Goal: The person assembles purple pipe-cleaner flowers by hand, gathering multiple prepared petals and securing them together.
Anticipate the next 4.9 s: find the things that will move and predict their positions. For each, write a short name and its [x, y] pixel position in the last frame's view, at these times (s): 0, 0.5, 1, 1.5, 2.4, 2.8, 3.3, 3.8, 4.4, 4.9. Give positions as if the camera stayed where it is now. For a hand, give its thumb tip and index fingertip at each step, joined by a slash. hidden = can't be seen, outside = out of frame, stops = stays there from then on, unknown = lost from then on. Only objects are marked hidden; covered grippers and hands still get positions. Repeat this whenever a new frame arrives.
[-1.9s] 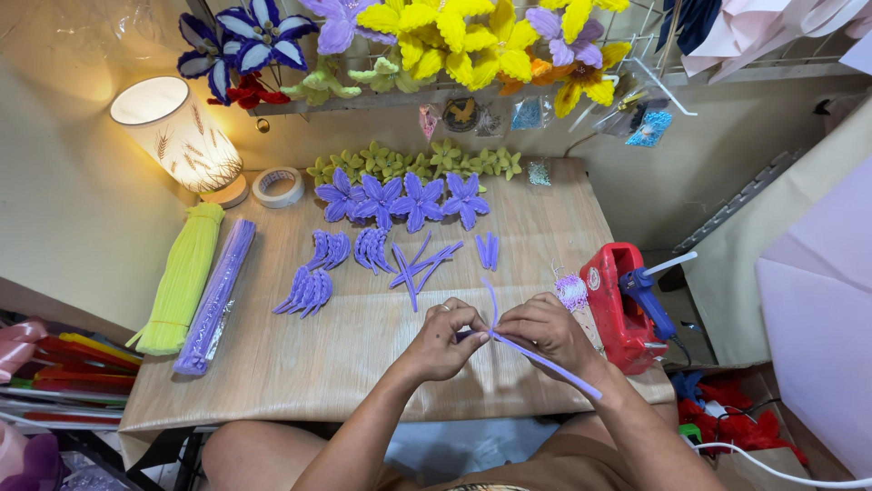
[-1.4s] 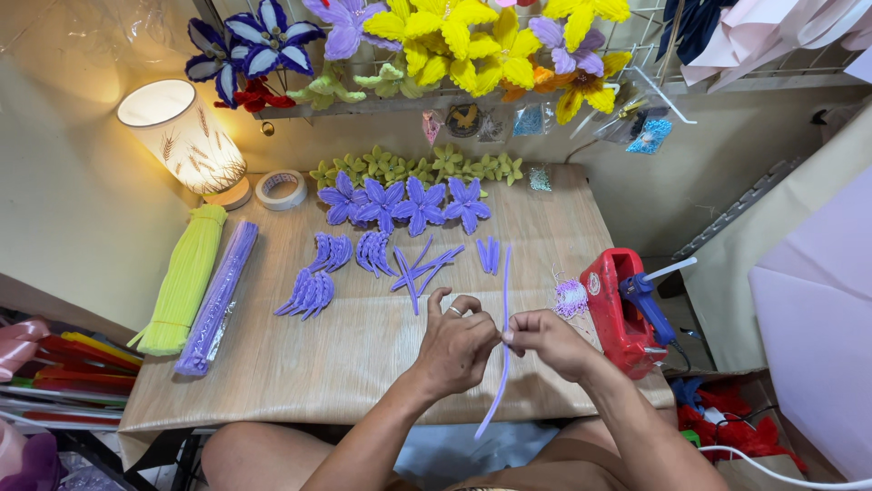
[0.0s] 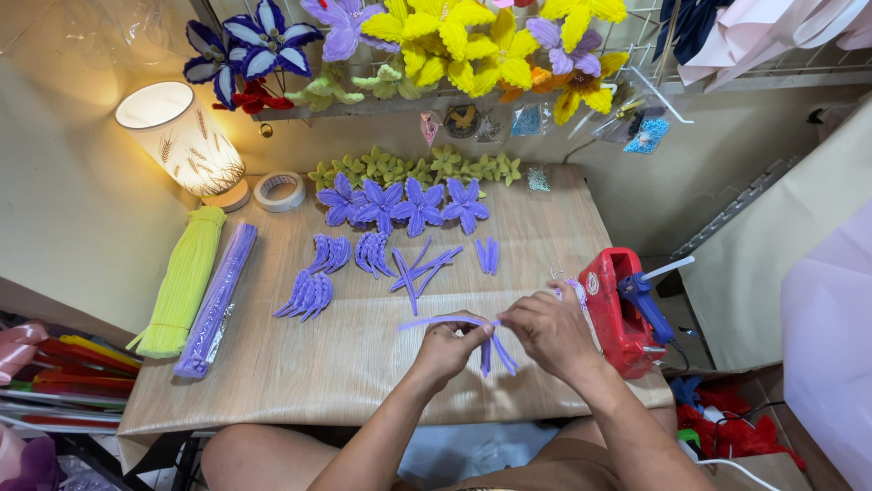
left hand: [492, 327]/[492, 328] [489, 318]/[494, 311] [488, 333]/[487, 315] [476, 335]/[479, 335] [482, 331]/[479, 332] [486, 346]/[478, 348] [483, 344]/[480, 337] [472, 340]/[478, 334] [472, 337]/[479, 329] [472, 329]/[473, 328]
right hand: [505, 318]/[504, 324] [488, 326]/[480, 324] [495, 328]/[489, 327] [506, 329]/[507, 343] [500, 331]/[491, 331] [503, 335]/[493, 344] [504, 326]/[494, 332] [504, 334]/[501, 303] [493, 338]/[481, 348] [499, 336]/[491, 350]

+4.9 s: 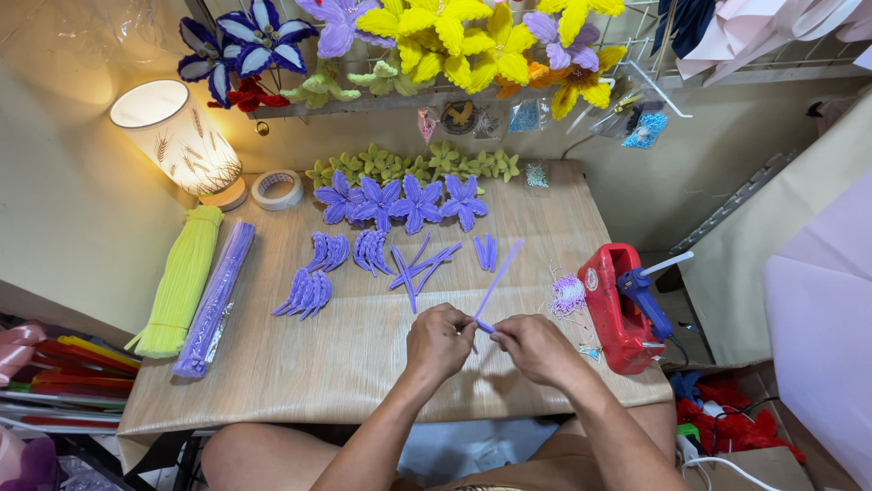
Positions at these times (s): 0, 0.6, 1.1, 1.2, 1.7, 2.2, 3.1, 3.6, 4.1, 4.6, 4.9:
purple pipe-cleaner petal bundle: [480, 323] [484, 317] [466, 311] [465, 312] [477, 328] [470, 320] [477, 321] [479, 321] [466, 329] [485, 328] [485, 329]
thin wooden skewer: hidden [575, 354] [575, 354] [575, 354] [575, 354] [575, 354] [575, 354] [575, 354] [572, 347] [537, 332] [533, 332]
left hand: [472, 327]/[473, 325] [488, 320]/[484, 317] [462, 312]/[462, 310] [458, 315]/[461, 315] [468, 330]/[469, 332] [460, 313]/[461, 318] [465, 301]/[480, 301] [473, 304]/[474, 318] [461, 311]/[468, 315] [488, 315]/[486, 315] [485, 320]/[486, 320]
right hand: [499, 333]/[491, 348] [480, 335]/[473, 333] [485, 333]/[472, 338] [494, 321]/[487, 328] [489, 328]/[491, 311] [488, 336]/[495, 360] [491, 335]/[499, 358] [484, 339]/[474, 354] [541, 330]/[550, 326] [513, 309]/[500, 300] [494, 321]/[488, 318]

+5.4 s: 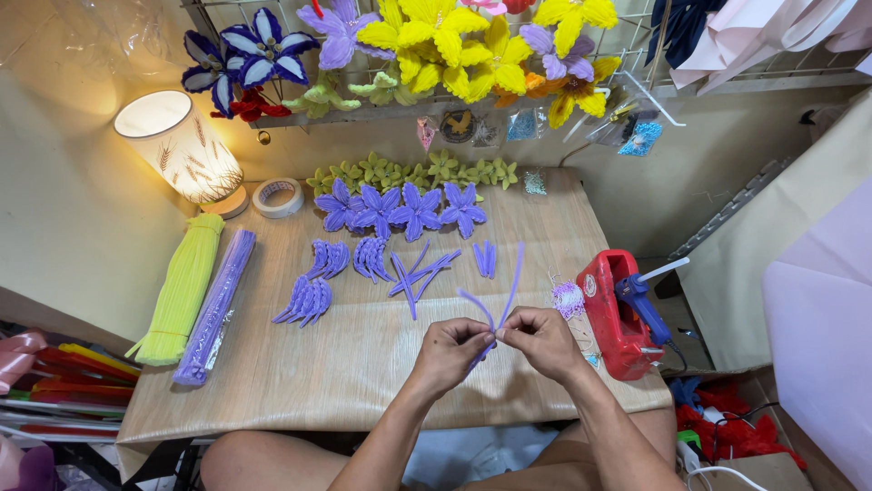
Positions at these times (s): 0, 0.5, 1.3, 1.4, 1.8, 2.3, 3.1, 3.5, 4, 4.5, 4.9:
left hand: [494, 338]/[495, 334] [482, 326]/[484, 325] [481, 335]/[485, 338] [482, 334]/[486, 338] [483, 336]/[488, 336] [483, 335]/[488, 335] [486, 335]/[492, 337] [487, 332]/[491, 335] [484, 331]/[490, 334] [481, 330]/[486, 333] [476, 325]/[479, 327]
right hand: [502, 334]/[499, 336] [493, 324]/[484, 326] [497, 327]/[491, 329] [499, 326]/[498, 317] [493, 355]/[495, 347] [505, 354]/[495, 344] [505, 354]/[504, 349] [506, 327]/[501, 337] [506, 328]/[509, 315] [504, 329]/[505, 336] [499, 333]/[496, 328]

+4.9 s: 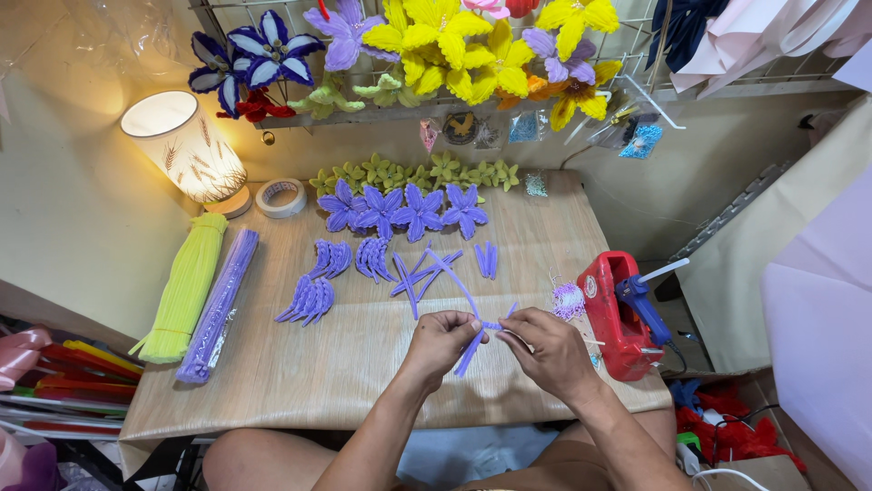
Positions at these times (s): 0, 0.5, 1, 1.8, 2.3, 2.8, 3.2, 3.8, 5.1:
purple pipe-cleaner petal bundle: [482, 329] [488, 337] [493, 347] [489, 332] [487, 335] [489, 340] [492, 340] [490, 341] [492, 327]
left hand: [478, 324]/[481, 327] [486, 338]/[489, 337] [488, 343]/[491, 347] [485, 327]/[487, 327] [491, 327]/[485, 330] [493, 331]/[484, 331] [493, 336]/[490, 333] [497, 338]/[492, 333] [489, 336]/[491, 339]
right hand: [501, 332]/[498, 327] [512, 344]/[501, 345] [501, 346]/[496, 356] [500, 319]/[491, 323] [501, 322]/[489, 318] [496, 331]/[496, 333] [504, 330]/[503, 330] [498, 334]/[500, 341] [505, 326]/[497, 335]

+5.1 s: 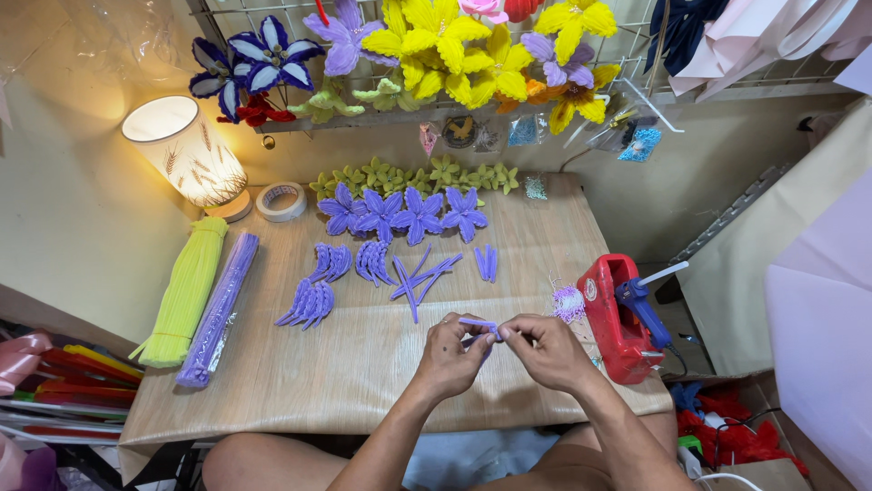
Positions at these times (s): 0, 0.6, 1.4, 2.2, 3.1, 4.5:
thin wooden skewer: hidden hidden [547, 350] [547, 347] [546, 342] [536, 332]
right hand: [505, 330]/[497, 339] [504, 326]/[498, 334] [514, 360]/[512, 350] [514, 353]/[512, 352] [511, 335]/[499, 340] [509, 342]/[486, 330]

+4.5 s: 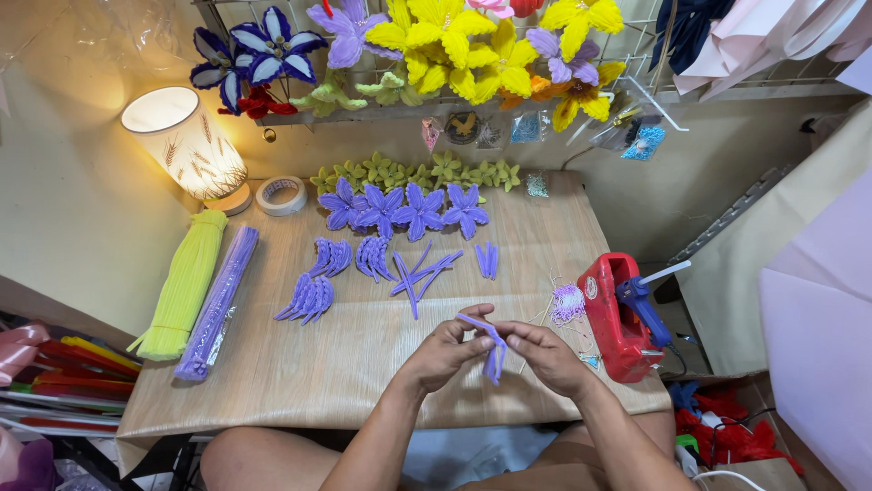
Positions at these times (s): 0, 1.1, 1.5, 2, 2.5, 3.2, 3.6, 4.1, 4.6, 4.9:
purple pipe-cleaner petal bundle: [496, 344] [486, 334] [479, 328] [494, 338] [486, 335] [466, 306] [461, 316] [470, 330] stops
left hand: [495, 342]/[497, 337] [482, 338]/[483, 343] [473, 323]/[469, 327] [484, 335]/[486, 332] [468, 335]/[468, 339] [459, 312]/[458, 311] [447, 322]/[448, 324] [450, 328]/[450, 337] [472, 344]/[463, 319] [492, 372]/[468, 328]
right hand: [510, 339]/[487, 326] [488, 343]/[492, 365] [498, 323]/[498, 329] [486, 356]/[472, 321] [494, 349]/[502, 364] [484, 329]/[480, 340] [495, 346]/[496, 334] [483, 325]/[477, 325] [479, 334]/[478, 336] [476, 331]/[473, 327]

